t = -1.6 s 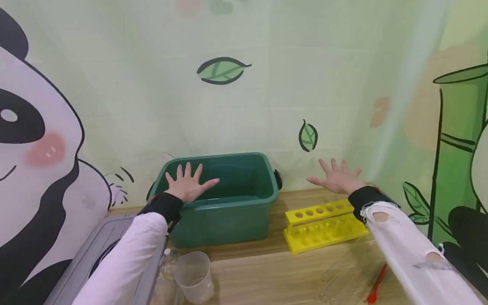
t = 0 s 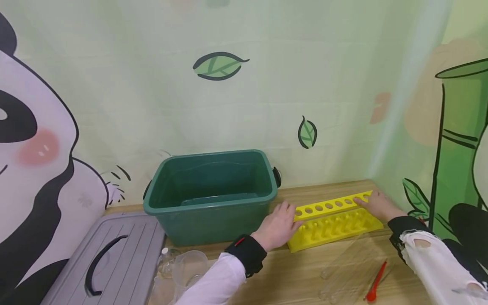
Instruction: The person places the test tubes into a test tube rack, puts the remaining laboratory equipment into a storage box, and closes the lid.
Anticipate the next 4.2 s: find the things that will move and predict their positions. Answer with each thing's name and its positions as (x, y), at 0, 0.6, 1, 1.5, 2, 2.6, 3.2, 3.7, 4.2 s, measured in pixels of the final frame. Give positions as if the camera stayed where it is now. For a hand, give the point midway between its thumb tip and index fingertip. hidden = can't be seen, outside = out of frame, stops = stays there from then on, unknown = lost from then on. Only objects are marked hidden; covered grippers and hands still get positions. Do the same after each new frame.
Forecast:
yellow test tube rack: (335, 221) (331, 222) (322, 225) (313, 231) (300, 238) (285, 245) (276, 253) stops
left hand: (292, 212) (287, 215) (280, 221) (270, 227) (258, 234) (239, 240) (229, 243) (225, 244) (223, 245)

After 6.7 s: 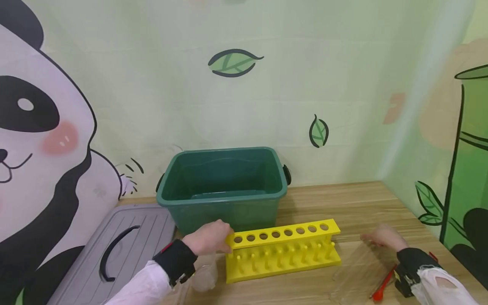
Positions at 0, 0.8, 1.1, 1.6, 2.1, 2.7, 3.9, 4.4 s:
clear glass test tube: (352, 258) (355, 250) (357, 239) (365, 226) (350, 216) (312, 200) (251, 206) (245, 211)
right hand: (356, 233) (354, 220) (354, 212) (357, 199) (345, 182) (312, 170) (252, 189) (245, 194)

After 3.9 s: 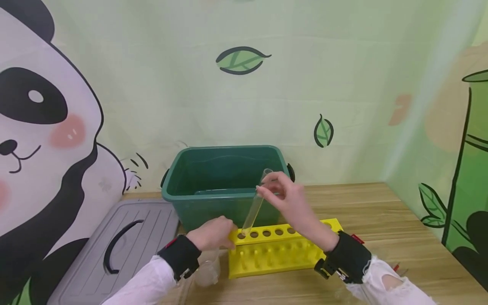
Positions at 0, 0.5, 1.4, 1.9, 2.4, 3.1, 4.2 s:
clear glass test tube: (256, 202) (250, 207) (242, 223) (242, 231) stops
right hand: (257, 186) (251, 190) (237, 203) (238, 209) (237, 212) (237, 213) (291, 194)

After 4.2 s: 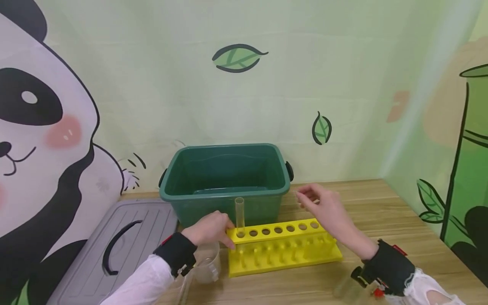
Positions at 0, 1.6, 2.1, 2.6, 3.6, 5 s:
clear glass test tube: (353, 275) (353, 275) (354, 272) (350, 270) (346, 265) (352, 229)
right hand: (290, 192) (357, 239) (355, 241) (349, 238) (339, 233) (341, 197)

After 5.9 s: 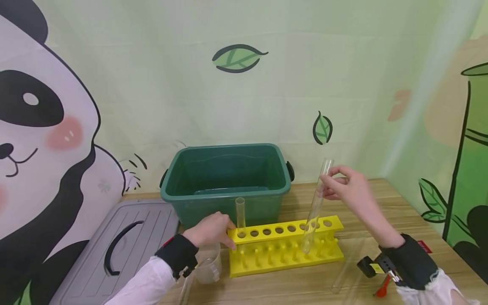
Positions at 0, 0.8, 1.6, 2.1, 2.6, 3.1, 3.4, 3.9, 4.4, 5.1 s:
clear glass test tube: (318, 206) (278, 202) (266, 204) (262, 209) (256, 223) (255, 230) stops
right hand: (312, 176) (281, 180) (266, 190) (260, 196) (253, 204) (251, 208) (251, 209) (251, 210) (255, 211) (299, 193)

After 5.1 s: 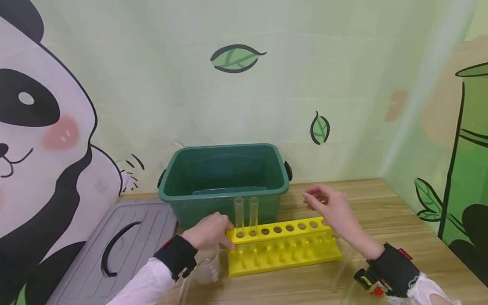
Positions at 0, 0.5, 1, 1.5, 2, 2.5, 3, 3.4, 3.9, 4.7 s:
clear glass test tube: (345, 267) (345, 267) (345, 267) (345, 267) (346, 265) (346, 261) (350, 251) (359, 237) (352, 215) (316, 200)
right hand: (297, 192) (334, 203) (347, 228) (346, 233) (343, 232) (340, 229) (344, 219) (352, 206) (347, 182) (318, 170)

